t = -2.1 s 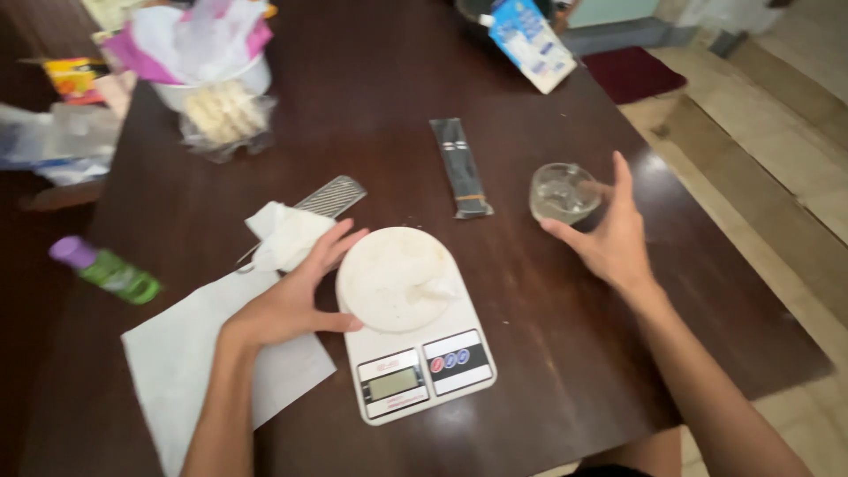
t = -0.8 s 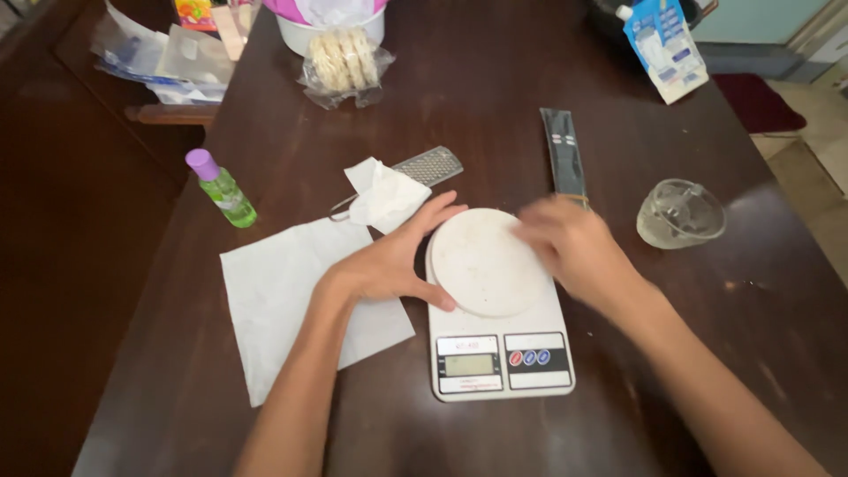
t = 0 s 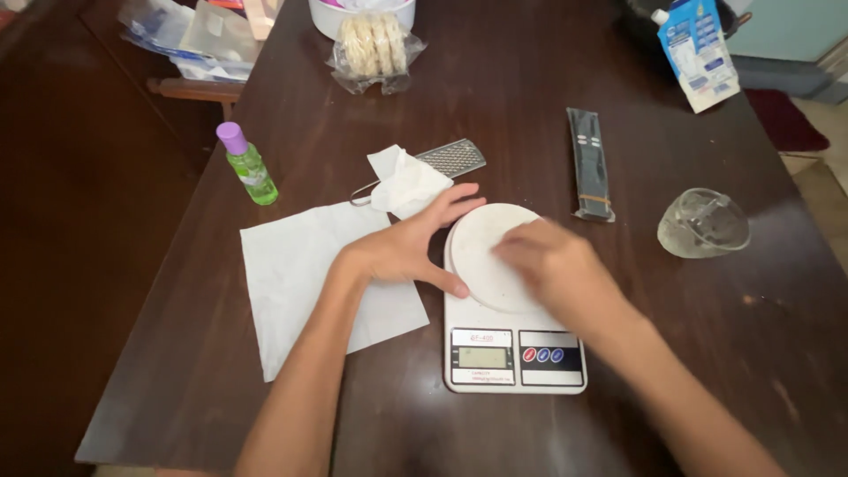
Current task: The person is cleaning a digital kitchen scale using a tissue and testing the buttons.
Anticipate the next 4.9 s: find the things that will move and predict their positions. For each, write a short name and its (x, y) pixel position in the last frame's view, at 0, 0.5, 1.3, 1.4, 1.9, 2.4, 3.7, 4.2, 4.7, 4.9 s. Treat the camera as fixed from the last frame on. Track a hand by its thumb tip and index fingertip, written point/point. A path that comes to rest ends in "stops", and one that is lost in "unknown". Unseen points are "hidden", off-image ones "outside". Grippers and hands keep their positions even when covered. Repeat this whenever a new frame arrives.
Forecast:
small wad of damp tissue: hidden hidden hidden hidden hidden (448, 288) (457, 292) (453, 284) (476, 309) (486, 319)
left hand: (460, 299)/(475, 188) (445, 203)/(472, 202) (448, 190)/(475, 193) (448, 191)/(475, 194) (444, 187)/(475, 194) (442, 187)/(473, 195) (454, 286)/(486, 207) (453, 282)/(482, 202) (451, 279)/(480, 199) (450, 275)/(477, 196)
right hand: (524, 275)/(499, 254) (493, 239)/(468, 223) (515, 277)/(490, 258) (547, 277)/(529, 260) (570, 289)/(551, 266) (479, 324)/(449, 297) (474, 341)/(457, 306) (465, 330)/(454, 301) (498, 364)/(482, 324) (523, 377)/(503, 336)

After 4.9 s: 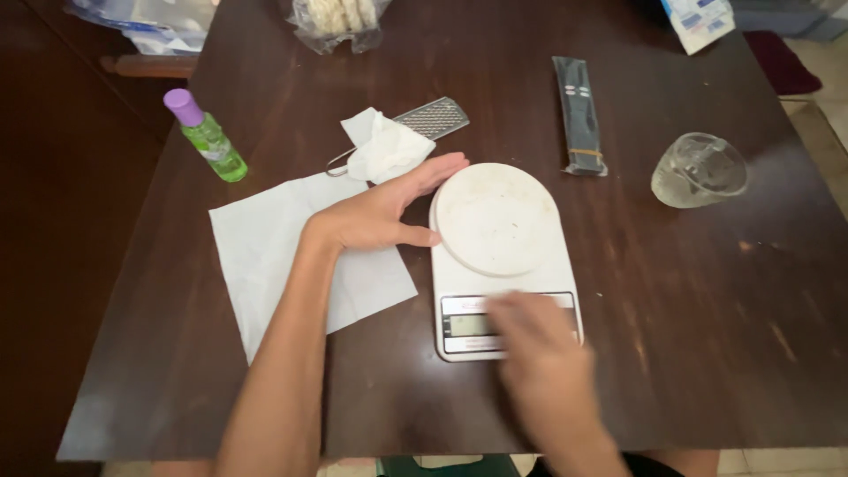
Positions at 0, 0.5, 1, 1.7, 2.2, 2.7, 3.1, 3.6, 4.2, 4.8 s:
small wad of damp tissue: (475, 287) (500, 312) (445, 328) (452, 333) (447, 345) (480, 336) (507, 328) (558, 313) (555, 277) (561, 255)
left hand: (438, 244)/(464, 161) (436, 246)/(462, 161) (436, 248)/(462, 164) (435, 265)/(460, 190) (445, 272)/(475, 191) (447, 273)/(474, 188) (446, 273)/(475, 190) (445, 274)/(475, 193) (446, 274)/(477, 193) (449, 275)/(476, 186)
right hand: (514, 343)/(493, 303) (520, 338)/(502, 308) (482, 356)/(457, 324) (474, 361)/(456, 336) (476, 370)/(456, 341) (533, 328)/(522, 303) (533, 357)/(515, 329) (575, 337)/(565, 311) (572, 295)/(560, 276) (573, 264)/(567, 246)

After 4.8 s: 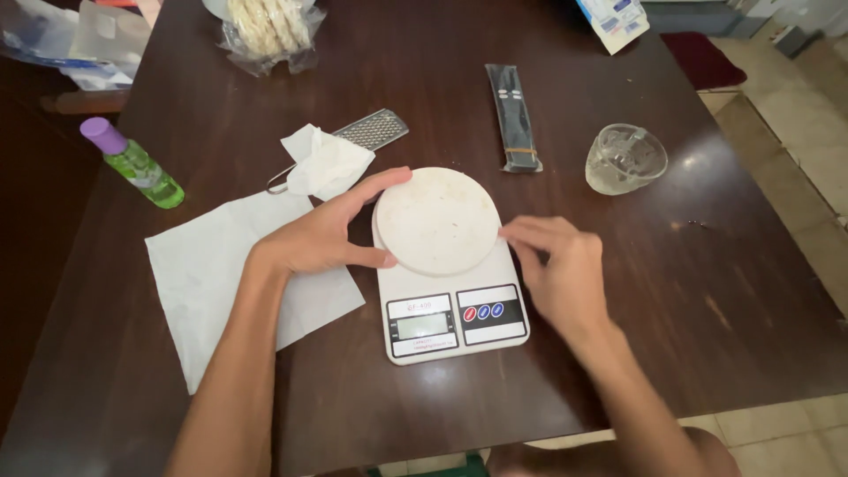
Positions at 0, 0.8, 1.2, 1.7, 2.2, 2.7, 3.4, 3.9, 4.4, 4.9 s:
white digital kitchen scale: (448, 264) (450, 250) (458, 219) (452, 218) (450, 219) (453, 216) (457, 213) (468, 215) stops
small wad of damp tissue: (502, 235) (532, 234) (536, 214) (527, 192) (490, 205) (465, 229) (484, 169) (454, 227) (457, 175) (461, 120)
left hand: (391, 271)/(409, 177) (403, 266)/(393, 139) (408, 250)/(407, 146) (391, 246)/(398, 149) (385, 246)/(399, 157) (388, 248)/(400, 155) (397, 246)/(406, 151) (402, 247)/(411, 150) (400, 252)/(410, 152) (406, 248)/(415, 150)
right hand: (515, 242)/(506, 224) (537, 234)/(531, 215) (544, 217)/(548, 195) (520, 208)/(537, 183) (504, 215)/(513, 198) (486, 234)/(478, 214) (497, 179)/(505, 169) (458, 234)/(460, 231) (427, 212)/(426, 200) (473, 153)/(471, 144)

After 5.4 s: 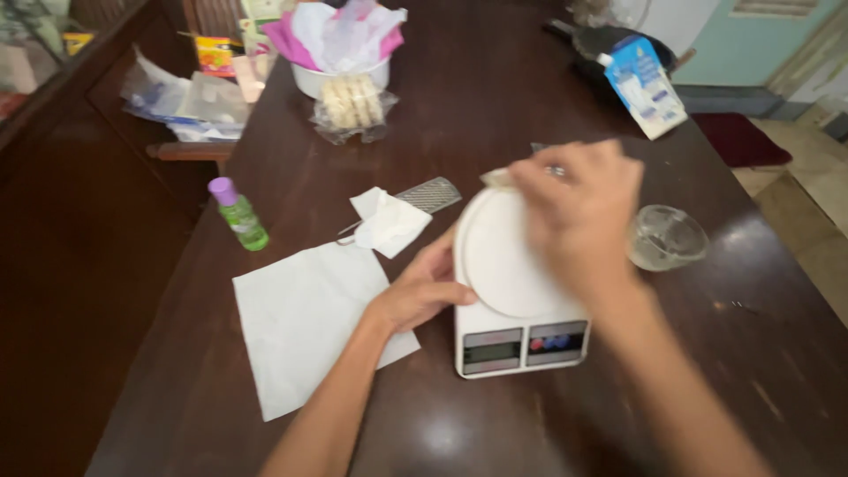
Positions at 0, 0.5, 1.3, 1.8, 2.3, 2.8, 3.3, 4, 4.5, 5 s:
white digital kitchen scale: (523, 282) (532, 281) (546, 292) (521, 273) (504, 268) (499, 268) (519, 271) (520, 269) (516, 257) (546, 251)
small wad of damp tissue: (498, 178) (503, 200) (637, 226) (596, 296) (628, 227) (648, 227) (628, 267) (639, 229) (630, 224) (578, 144)
left hand: (474, 302)/(485, 214) (492, 318)/(504, 221) (483, 320)/(508, 233) (469, 297)/(474, 217) (454, 285)/(461, 223) (448, 278)/(455, 222) (469, 259)/(471, 211) (468, 262)/(468, 206) (465, 261)/(461, 201) (488, 273)/(487, 197)
right hand: (526, 187)/(516, 171) (532, 193)/(521, 183) (637, 233)/(634, 216) (613, 304)/(606, 287) (630, 241)/(634, 235) (652, 246)/(649, 233) (624, 278)/(629, 275) (632, 237)/(642, 236) (623, 234)/(629, 236) (587, 148)/(590, 136)

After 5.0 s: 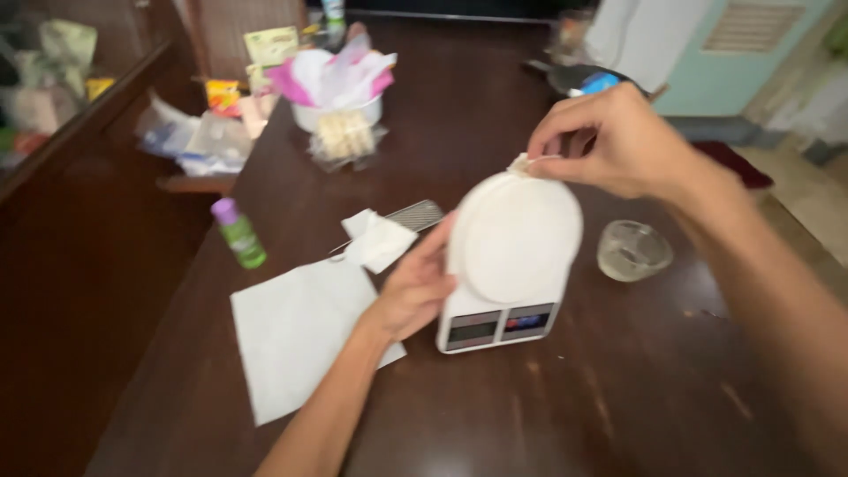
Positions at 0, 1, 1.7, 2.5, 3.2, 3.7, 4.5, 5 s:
white digital kitchen scale: (510, 262) (495, 281) (495, 269) (489, 259) (488, 271) (472, 271) (459, 268) (466, 274)
small wad of damp tissue: (522, 166) (449, 227) (489, 226) (567, 331) stops
large white tissue sheet: (310, 334) (310, 334) (310, 334) (310, 334) (404, 188) (573, 245) (442, 277) (428, 254)
left hand: (457, 283)/(458, 216) (475, 299)/(480, 211) (469, 298)/(469, 207) (452, 283)/(457, 232) (447, 273)/(454, 241) (426, 285)/(434, 223) (396, 258)/(424, 231) (392, 253)/(422, 230)
right hand: (533, 169)/(536, 159) (473, 223)/(462, 210) (513, 223)/(505, 214) (347, 284)/(315, 272) (476, 199)/(479, 187) (617, 242)/(617, 233) (443, 303)/(418, 270) (434, 280)/(404, 250)

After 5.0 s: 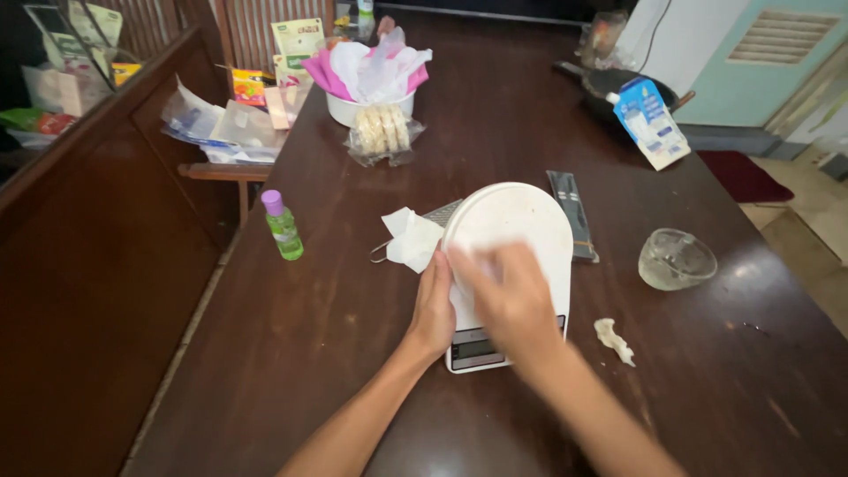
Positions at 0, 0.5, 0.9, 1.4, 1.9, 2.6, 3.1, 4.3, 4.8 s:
large white tissue sheet: (474, 254) (514, 214) (545, 199) (563, 215) (578, 258) (548, 243) (478, 265) (535, 299) (525, 202)
right hand: (479, 281)/(453, 249) (514, 231)/(498, 207) (542, 226)/(524, 197) (547, 241)/(536, 214) (557, 278)/(550, 255) (543, 271)/(528, 242) (483, 300)/(455, 265) (543, 319)/(511, 292) (528, 239)/(506, 212)

